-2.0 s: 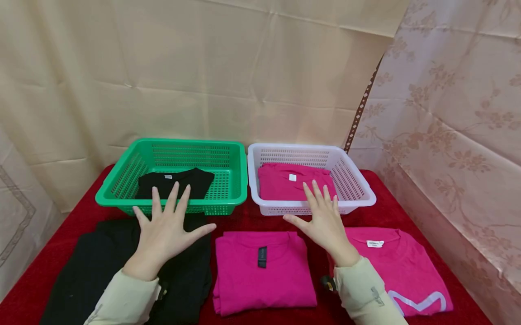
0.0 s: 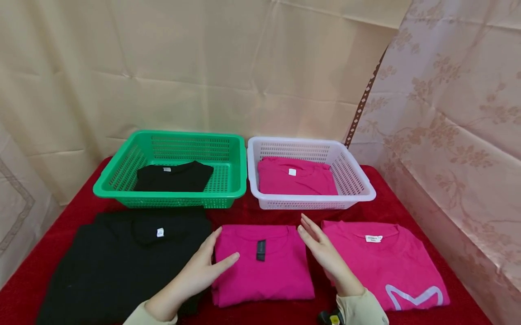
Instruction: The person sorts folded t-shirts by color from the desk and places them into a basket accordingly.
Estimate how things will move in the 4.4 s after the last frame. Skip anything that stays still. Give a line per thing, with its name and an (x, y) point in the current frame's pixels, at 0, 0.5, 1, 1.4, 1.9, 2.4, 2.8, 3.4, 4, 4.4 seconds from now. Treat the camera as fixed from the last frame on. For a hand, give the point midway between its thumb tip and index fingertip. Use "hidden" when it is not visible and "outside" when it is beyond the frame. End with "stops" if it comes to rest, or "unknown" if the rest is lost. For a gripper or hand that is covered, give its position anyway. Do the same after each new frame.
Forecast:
magenta t-shirt with black label: (262, 265) (262, 265) (262, 265) (262, 264) (263, 261) (268, 252) (274, 236) (282, 217) (287, 187) (286, 174)
left hand: (230, 239) (232, 243) (235, 246) (237, 250) (237, 248) (241, 237) (245, 221) (252, 201) (251, 171) (253, 160)
right hand: (301, 220) (302, 225) (290, 241) (287, 246) (291, 244) (298, 234) (304, 218) (314, 196) (323, 169) (323, 161)

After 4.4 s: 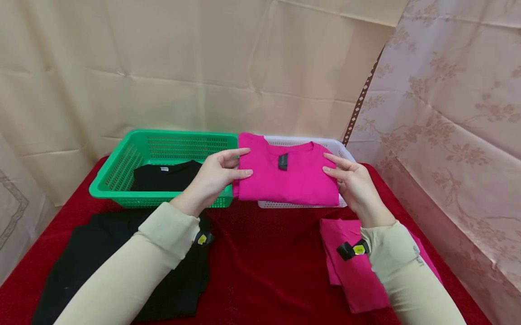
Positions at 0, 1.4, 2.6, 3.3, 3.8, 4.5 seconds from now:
magenta t-shirt with black label: (287, 172) (292, 162) (296, 178) stops
left hand: (252, 159) (262, 153) (263, 159) (285, 171) (299, 194) (316, 226)
right hand: (323, 159) (326, 150) (333, 158) (336, 168) (353, 190) (394, 211)

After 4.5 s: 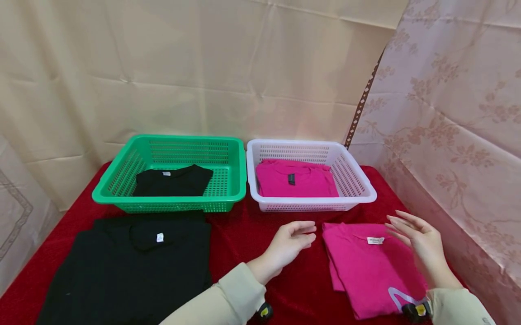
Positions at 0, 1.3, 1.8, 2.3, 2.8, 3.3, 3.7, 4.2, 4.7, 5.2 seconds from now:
pink t-shirt with star print: (383, 269) (383, 269) (383, 269) (386, 269) (381, 266) (369, 264) (357, 265) (352, 266) (350, 265) (345, 260)
left hand: (316, 230) (341, 266) (347, 272) (348, 277) (341, 264) (328, 260) (315, 262) (314, 261) (311, 256) (305, 247)

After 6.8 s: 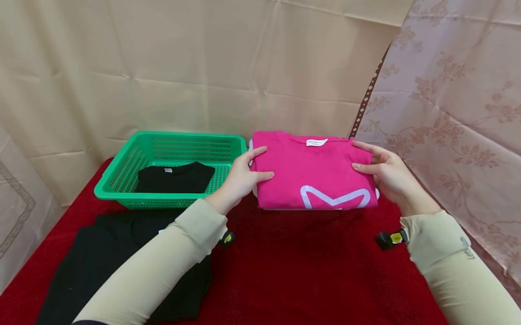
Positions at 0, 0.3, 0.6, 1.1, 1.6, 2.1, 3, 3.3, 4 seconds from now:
pink t-shirt with star print: (315, 172) (313, 162) (307, 158) (306, 162) (304, 161) (297, 176) stops
left hand: (272, 159) (270, 147) (269, 144) (270, 148) (269, 148) (265, 153) (265, 166) (256, 173) (212, 201)
right hand: (352, 152) (351, 141) (346, 138) (343, 145) (339, 145) (342, 151) (323, 158) (309, 168) (274, 197)

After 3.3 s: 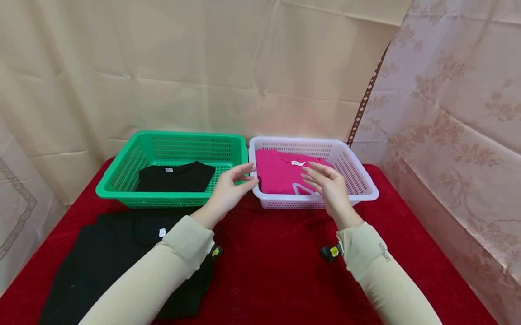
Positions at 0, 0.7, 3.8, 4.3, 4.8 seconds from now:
large black t-shirt: (121, 256) (121, 256) (133, 265) (131, 265) (132, 261)
left hand: (256, 172) (212, 200) (96, 250) (101, 251) (100, 235)
right hand: (308, 167) (273, 196) (202, 245) (198, 250) (208, 245)

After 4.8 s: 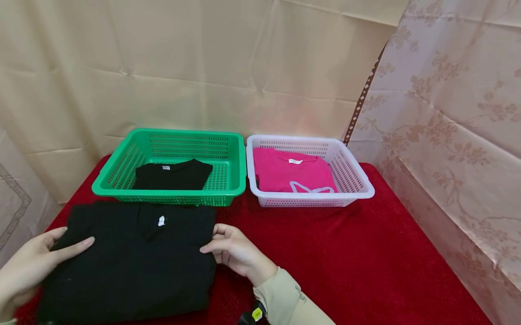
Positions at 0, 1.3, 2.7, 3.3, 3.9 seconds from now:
large black t-shirt: (130, 258) (168, 184) (184, 148) (179, 156) (189, 168)
left hand: (96, 233) (116, 150) (137, 128) (132, 135) (127, 141)
right hand: (206, 243) (241, 156) (243, 136) (234, 143) (238, 148)

